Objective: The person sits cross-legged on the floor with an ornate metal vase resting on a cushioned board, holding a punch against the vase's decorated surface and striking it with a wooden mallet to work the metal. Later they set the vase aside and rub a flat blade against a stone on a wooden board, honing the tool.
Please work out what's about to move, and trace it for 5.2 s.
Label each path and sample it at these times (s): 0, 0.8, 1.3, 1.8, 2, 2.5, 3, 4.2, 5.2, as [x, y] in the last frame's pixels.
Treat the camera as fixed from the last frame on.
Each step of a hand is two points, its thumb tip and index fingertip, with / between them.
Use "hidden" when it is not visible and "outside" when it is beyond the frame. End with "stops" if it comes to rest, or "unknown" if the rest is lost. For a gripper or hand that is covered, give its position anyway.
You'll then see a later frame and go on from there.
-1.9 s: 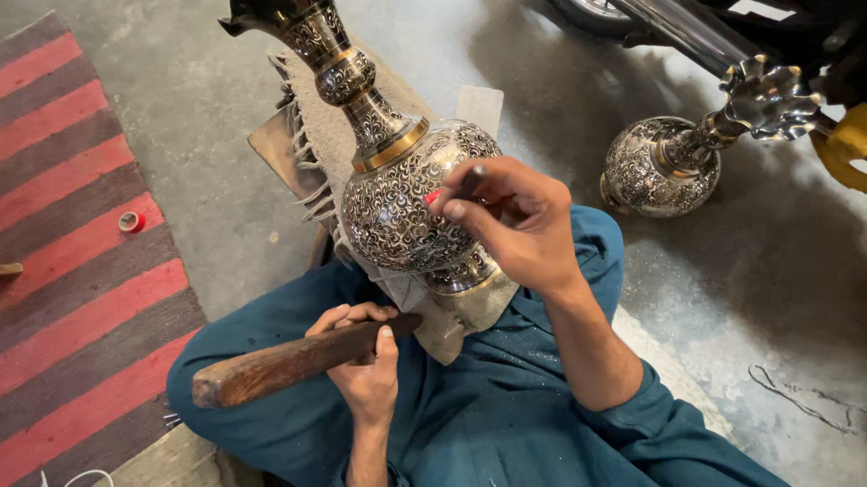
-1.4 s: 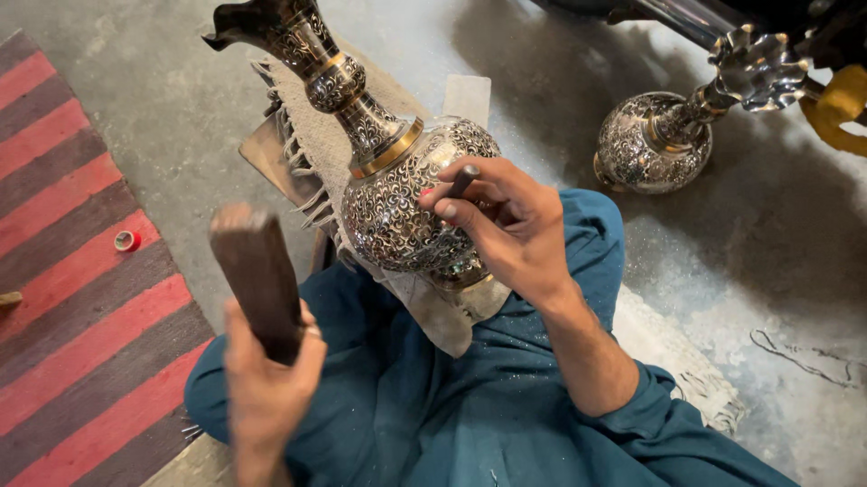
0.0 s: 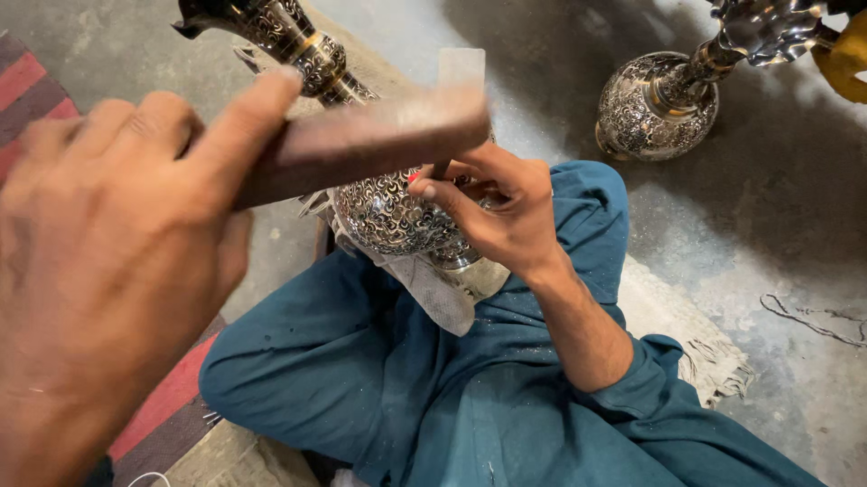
dark wooden mallet: [305, 156] [294, 144] [285, 162] [266, 139] [286, 136] [298, 134] [299, 97] [242, 137] [293, 152]
left hand: [245, 205]/[276, 78] [220, 173]/[255, 86] [225, 198]/[253, 84] [236, 220]/[207, 110] [239, 220]/[224, 102] [239, 186]/[262, 64] [258, 170]/[247, 29] [190, 167]/[221, 68] [227, 164]/[277, 69]
right hand: [423, 191]/[427, 152] [421, 189]/[421, 151] [422, 192]/[420, 157] [431, 186]/[430, 150] [429, 187]/[430, 151] [425, 187]/[428, 149] [423, 186]/[427, 148] [433, 188]/[430, 154] [442, 191]/[439, 173]

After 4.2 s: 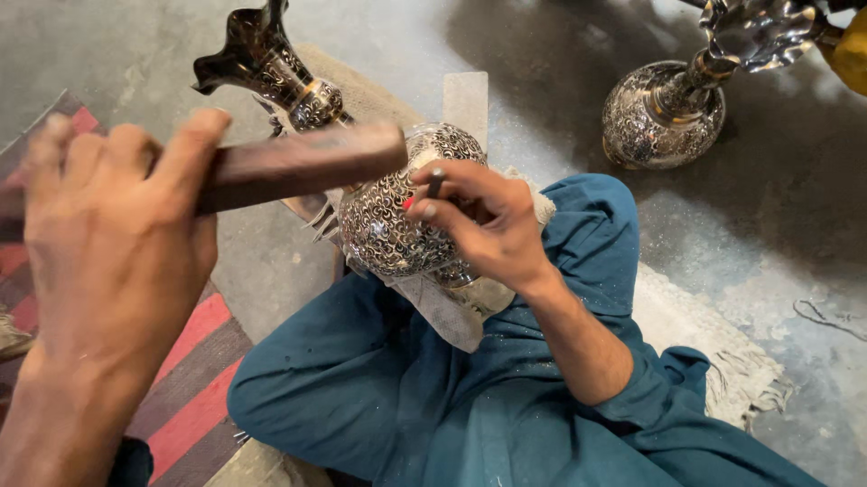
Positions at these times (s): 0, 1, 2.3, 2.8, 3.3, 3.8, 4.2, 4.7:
dark wooden mallet: [244, 176] [285, 187] [266, 163] [268, 190] [261, 178] [263, 180] [266, 173] [279, 152]
metal punch: [433, 188] [433, 198] [417, 182] [416, 182] [412, 181] [419, 168] stops
left hand: [201, 205]/[221, 119] [229, 201]/[266, 117] [255, 250]/[224, 148] [241, 232]/[240, 146] [228, 215]/[238, 130] [247, 255]/[219, 172] [243, 244]/[222, 148] [242, 217]/[254, 129]
right hand: [424, 209]/[419, 176] [434, 210]/[430, 194] [412, 205]/[407, 175] [410, 205]/[402, 171] [409, 206]/[402, 176] [416, 192]/[406, 164] [412, 197]/[403, 163] [410, 197]/[401, 165]

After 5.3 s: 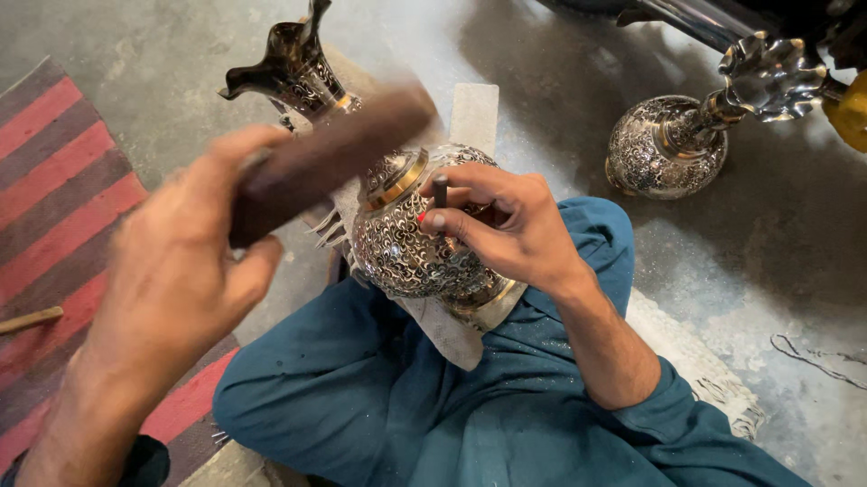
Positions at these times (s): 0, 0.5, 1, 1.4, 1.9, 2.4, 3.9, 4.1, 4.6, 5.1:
dark wooden mallet: [298, 176] [305, 169] [315, 190] [292, 138] [302, 164] [299, 140] [310, 138] [334, 170] [329, 189] [302, 310]
metal punch: [440, 196] [439, 197] [437, 199] [435, 199] [435, 200] [438, 193] [436, 194] [432, 200] [432, 200] [566, 154]
left hand: [270, 239]/[266, 138] [272, 242]/[285, 150] [268, 239]/[277, 144] [270, 237]/[276, 143] [265, 232]/[276, 145] [263, 232]/[245, 135] [252, 237]/[238, 123] [278, 253]/[293, 144] [267, 246]/[277, 144] [321, 344]/[289, 307]
right hand: [434, 220]/[426, 183] [433, 220]/[422, 184] [431, 221]/[425, 199] [431, 223]/[421, 190] [430, 226]/[420, 198] [431, 219]/[420, 187] [434, 219]/[421, 184] [432, 224]/[425, 190] [434, 223]/[422, 190] [559, 157]/[555, 143]

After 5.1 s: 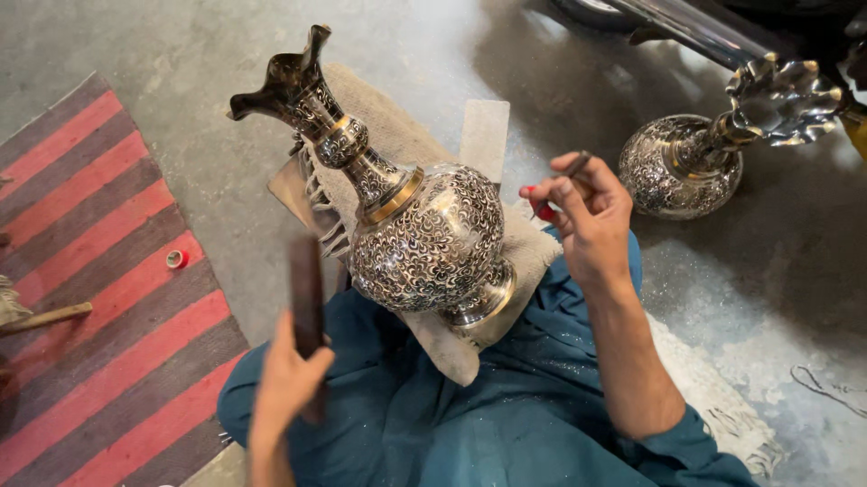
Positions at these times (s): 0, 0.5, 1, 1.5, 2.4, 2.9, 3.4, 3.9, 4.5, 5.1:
ornate engraved metal vase: [405, 212] [405, 212] [401, 215] [398, 237] stops
dark wooden mallet: [308, 318] [354, 335] [354, 335] [354, 335] [275, 314] [244, 312] [248, 310] [242, 291] [254, 298] [276, 288]
metal punch: [566, 176] [545, 182] [543, 192] [542, 190] [426, 235] stops
left hand: [327, 351]/[299, 314] [330, 206]/[297, 171] [369, 169]/[329, 123] [346, 287]/[320, 259] [319, 336]/[280, 305] [263, 323]/[247, 235] [263, 303]/[256, 220] [268, 286]/[234, 215] [259, 286]/[255, 210] [260, 285]/[251, 210]
right hand: [559, 179]/[556, 165] [545, 180]/[550, 167] [542, 189]/[548, 178] [526, 203]/[530, 173] [425, 251]/[413, 223] [424, 253]/[415, 226] [424, 252]/[416, 228] [425, 251]/[414, 227] [424, 251]/[415, 225] [424, 253]/[405, 222]

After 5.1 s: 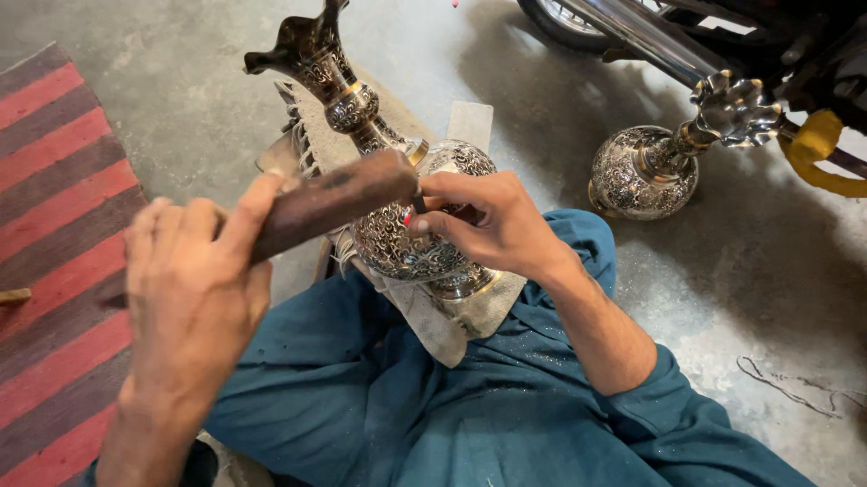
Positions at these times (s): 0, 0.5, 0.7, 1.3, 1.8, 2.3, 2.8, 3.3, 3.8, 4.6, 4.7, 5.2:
dark wooden mallet: [298, 216] [242, 217] [291, 226] [334, 189] [336, 195] [332, 168] [318, 158] [315, 176] [308, 201] [271, 217] [280, 198] [315, 168]
metal punch: [420, 206] [453, 198] [456, 207] [449, 207] [445, 209] [444, 208] [445, 209] [442, 210] [438, 210] [439, 193] stops
left hand: [255, 244]/[258, 159] [261, 273]/[217, 198] [288, 287]/[252, 206] [292, 265]/[296, 145] [281, 229]/[317, 138] [281, 229]/[295, 123] [279, 232]/[291, 129] [252, 213]/[292, 150] [253, 223]/[276, 147] [277, 276]/[247, 203] [272, 264]/[247, 180] [277, 228]/[293, 128]
right hand: [421, 224]/[405, 190] [443, 218]/[434, 188] [445, 224]/[441, 198] [435, 224]/[435, 198] [433, 226]/[435, 195] [434, 226]/[432, 195] [435, 226]/[432, 195] [434, 228]/[428, 199] [434, 228]/[427, 201] [431, 213]/[427, 188] stops

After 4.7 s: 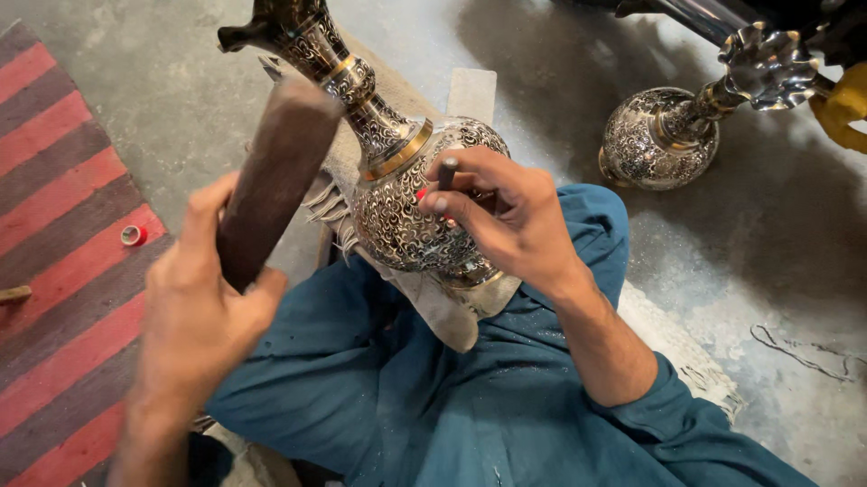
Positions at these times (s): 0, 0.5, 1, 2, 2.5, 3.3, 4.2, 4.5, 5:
dark wooden mallet: [271, 189] [306, 156] [304, 178] [267, 170] [277, 137] [267, 110] [313, 190] [310, 190] [266, 216]
metal punch: [446, 179] [446, 177] [442, 181] [439, 180] [441, 180] [436, 181] [440, 195] [438, 194] [503, 127]
left hand: [268, 261]/[232, 172] [269, 225]/[278, 111] [249, 208]/[272, 114] [224, 192]/[261, 101] [261, 228]/[228, 117] [253, 208]/[254, 96] [292, 260]/[278, 162] [276, 262]/[281, 155] [257, 279]/[229, 182]
right hand: [438, 200]/[434, 171] [434, 201]/[431, 169] [433, 200]/[429, 170] [434, 202]/[425, 173] [432, 204]/[428, 169] [430, 204]/[427, 168] [437, 214]/[425, 181] [432, 215]/[423, 182] [479, 151]/[471, 126]

